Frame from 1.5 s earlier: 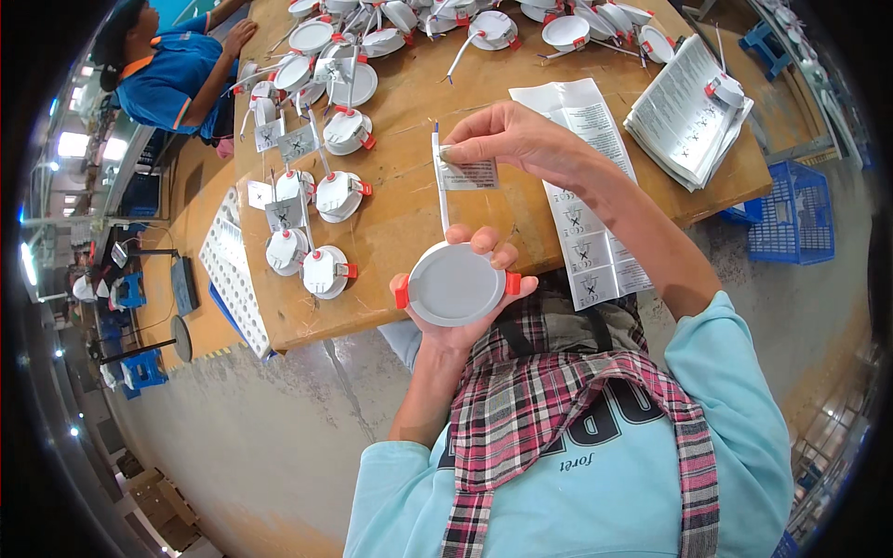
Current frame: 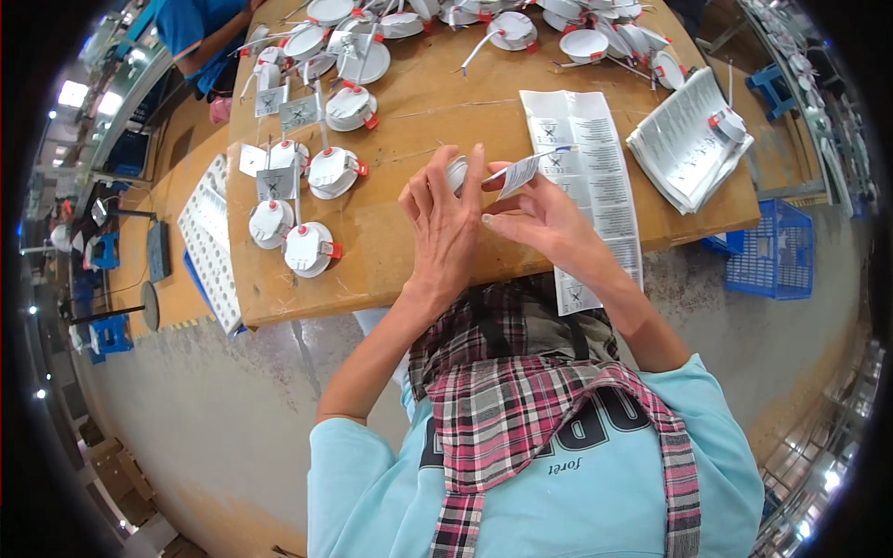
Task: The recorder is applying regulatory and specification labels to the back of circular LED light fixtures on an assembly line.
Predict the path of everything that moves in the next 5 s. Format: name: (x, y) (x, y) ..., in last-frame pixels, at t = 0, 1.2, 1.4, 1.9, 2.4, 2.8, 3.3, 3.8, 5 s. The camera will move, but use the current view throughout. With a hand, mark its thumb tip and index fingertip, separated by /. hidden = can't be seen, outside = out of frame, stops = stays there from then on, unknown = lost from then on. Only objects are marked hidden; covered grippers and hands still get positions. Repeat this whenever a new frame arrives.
round white LED downlight with red clips and cable: (459, 177) (471, 236) (395, 265) (364, 287) (390, 277) (399, 265) (415, 189) (388, 180) (375, 186)
round white LED downlight with red clips and cable: (512, 31) (512, 31) (512, 31) (512, 31) (512, 31) (512, 31) (512, 31) (512, 31) (478, 50)
left hand: (463, 209)/(480, 156) (445, 202)/(467, 194) (404, 221)/(402, 228) (353, 240)/(345, 240) (381, 234)/(378, 230) (390, 218)/(395, 215) (431, 198)/(395, 166) (402, 199)/(376, 160) (434, 29)/(454, 25)
right hand: (493, 223)/(493, 172) (507, 166)/(492, 159) (514, 178)/(492, 185) (489, 205)/(470, 202) (478, 145)/(451, 172) (473, 153)/(460, 160) (525, 157)/(509, 157) (534, 250)/(509, 235) (617, 141)/(600, 120)

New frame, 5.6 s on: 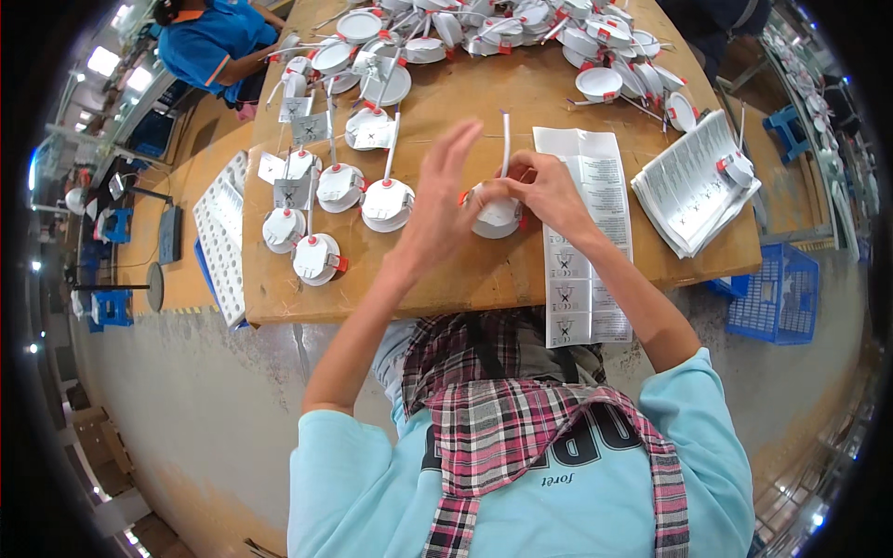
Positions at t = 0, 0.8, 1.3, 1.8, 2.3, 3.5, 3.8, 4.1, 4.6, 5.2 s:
round white LED downlight with red clips and cable: (494, 209) (490, 208) (478, 200) (462, 186) stops
long backing strip of silver labels: (586, 234) (586, 234) (586, 234) (588, 242) (592, 254) (584, 262) (583, 253) (597, 227) (586, 228) (586, 228)
silver printed regulatory label: hidden hidden hidden (583, 174) (581, 178) (585, 193) (588, 173) (685, 149) (665, 178) (555, 172)
left hand: (495, 188)/(482, 128) (495, 216)/(491, 180) (489, 199)/(479, 158) (559, 168)/(518, 134) (550, 166)/(557, 170) (548, 161)/(559, 182) (547, 155)/(551, 180) (540, 133)/(531, 156) (614, 164)/(584, 131) (548, 183)/(550, 166)
right hand: (495, 181)/(504, 182) (502, 93)/(486, 99) (570, 102)/(561, 88) (578, 181)/(576, 163) (570, 171)/(572, 160) (570, 186)/(577, 176) (580, 185)/(589, 177) (717, 147)/(712, 136) (676, 143)/(676, 130) (595, 176)/(593, 170)

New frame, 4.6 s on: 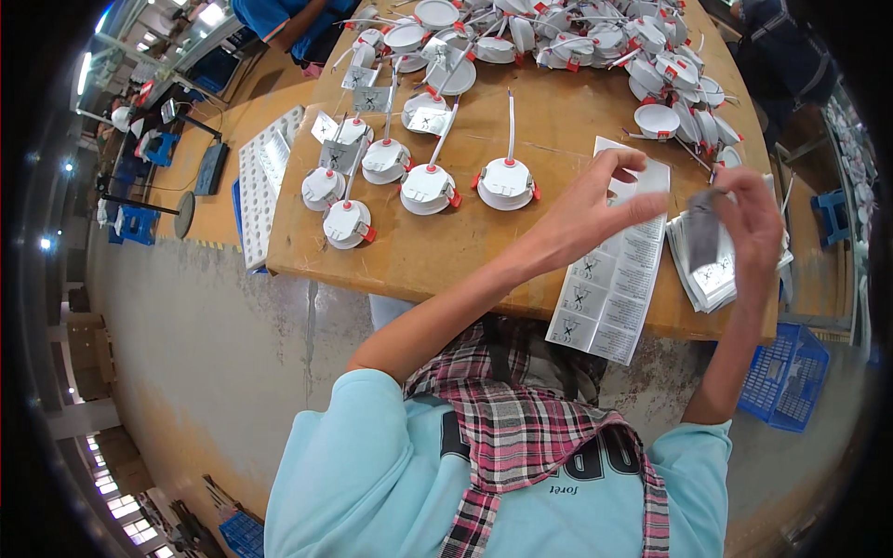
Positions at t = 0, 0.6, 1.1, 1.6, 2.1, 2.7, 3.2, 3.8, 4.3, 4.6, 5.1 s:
round white LED downlight with red clips and cable: (507, 184) (507, 184) (518, 197) (507, 209) (507, 209) (507, 209) (507, 209) (507, 209) (507, 209) (507, 209) (528, 207)
silver printed regulatory label: (703, 227) (598, 195) (615, 187) (541, 181) (525, 146) (520, 140) (521, 139) (519, 140) (524, 142) (541, 144) (553, 136)
left hand: (657, 200)/(635, 162) (589, 202)/(595, 187) (530, 222)/(518, 178) (516, 155)/(519, 152) (506, 132)/(503, 140) (502, 124)/(504, 134) (503, 122)/(506, 133) (503, 121)/(510, 131) (507, 124)/(515, 129) (509, 129)/(514, 133) (537, 221)/(527, 179)
right hand: (721, 195)/(724, 182) (636, 208)/(636, 202) (646, 199)/(642, 201) (582, 181)/(582, 180) (555, 142)/(560, 129) (550, 137)/(554, 125) (550, 136)/(554, 124) (550, 139)/(553, 128) (546, 116)/(549, 118) (532, 136)/(543, 143) (556, 128)/(569, 138)

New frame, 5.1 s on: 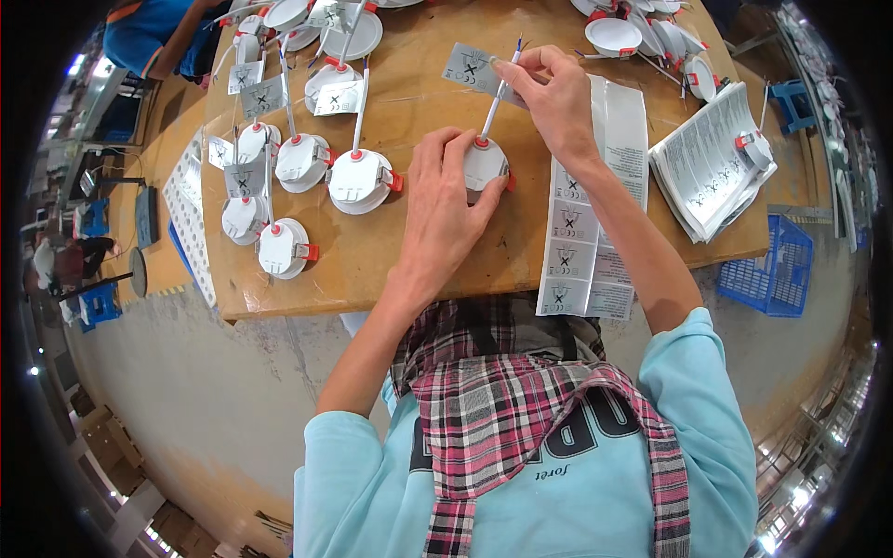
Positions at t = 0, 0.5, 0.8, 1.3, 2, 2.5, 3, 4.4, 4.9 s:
round white LED downlight with red clips and cable: (483, 170) (484, 193) (491, 204) stops
silver printed regulatory label: (491, 75) (481, 104) (485, 113) (476, 130) (479, 138) (482, 134) (477, 122) (500, 113) (489, 119)
left hand: (497, 182)/(473, 135) (504, 201)/(473, 156) (508, 209)/(477, 166) (493, 97)/(518, 95) (508, 84)/(552, 93) (500, 87)/(516, 95) (474, 85)/(485, 88) (468, 92)/(487, 94) (475, 96)/(491, 96)
right hand: (495, 66)/(511, 73) (494, 85)/(507, 82) (499, 102)/(512, 94) (502, 120)/(512, 107) (510, 130)/(513, 114) (515, 128)/(524, 107) (521, 108)/(525, 104) (529, 103)/(535, 98) (537, 106)/(544, 97)

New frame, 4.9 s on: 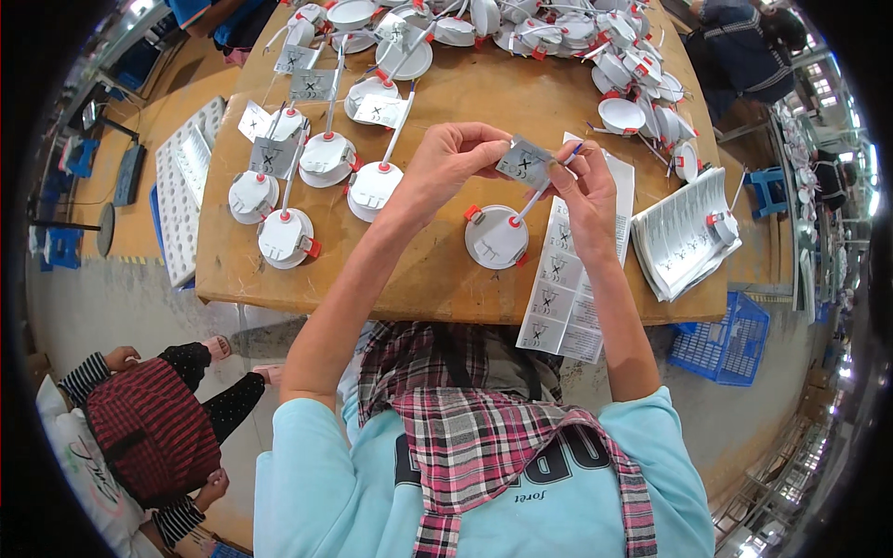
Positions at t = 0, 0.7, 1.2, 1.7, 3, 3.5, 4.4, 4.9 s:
round white LED downlight with red clips and cable: (497, 236) (497, 236) (497, 236) (497, 236) (497, 236) (497, 236) (493, 214) (519, 225)
silver printed regulatory label: (527, 163) (544, 161) (549, 172) (548, 163) (517, 199) (548, 178) (569, 245) (557, 195)
left hand: (507, 143)/(516, 147) (521, 157)/(519, 157) (512, 152)/(509, 153) (513, 146)/(510, 148) (515, 139)/(525, 139) (537, 196)/(544, 193) (507, 165)/(505, 161) (514, 196)/(522, 164)
right hand: (554, 164)/(559, 157) (557, 170)/(572, 180) (565, 183)/(564, 189) (613, 193)/(590, 204) (552, 195)/(556, 182) (567, 159)/(570, 141) (578, 247)/(584, 253) (572, 205)/(568, 205)

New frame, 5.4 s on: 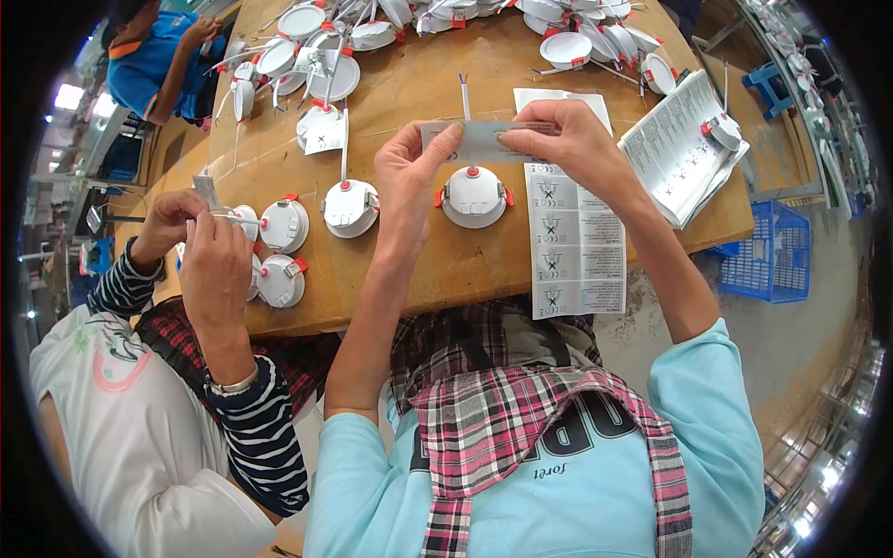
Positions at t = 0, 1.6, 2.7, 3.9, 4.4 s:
silver printed regulatory label: (486, 141) (468, 120) (466, 120) (476, 120) (463, 136)
left hand: (455, 131)/(459, 132) (437, 113)/(441, 111) (435, 108)/(446, 107) (428, 166)/(432, 143) (472, 95)/(516, 106)
right hand: (506, 139)/(510, 141) (489, 115)/(490, 116) (466, 111)/(472, 107) (477, 115)/(483, 111) (480, 132)/(477, 116)

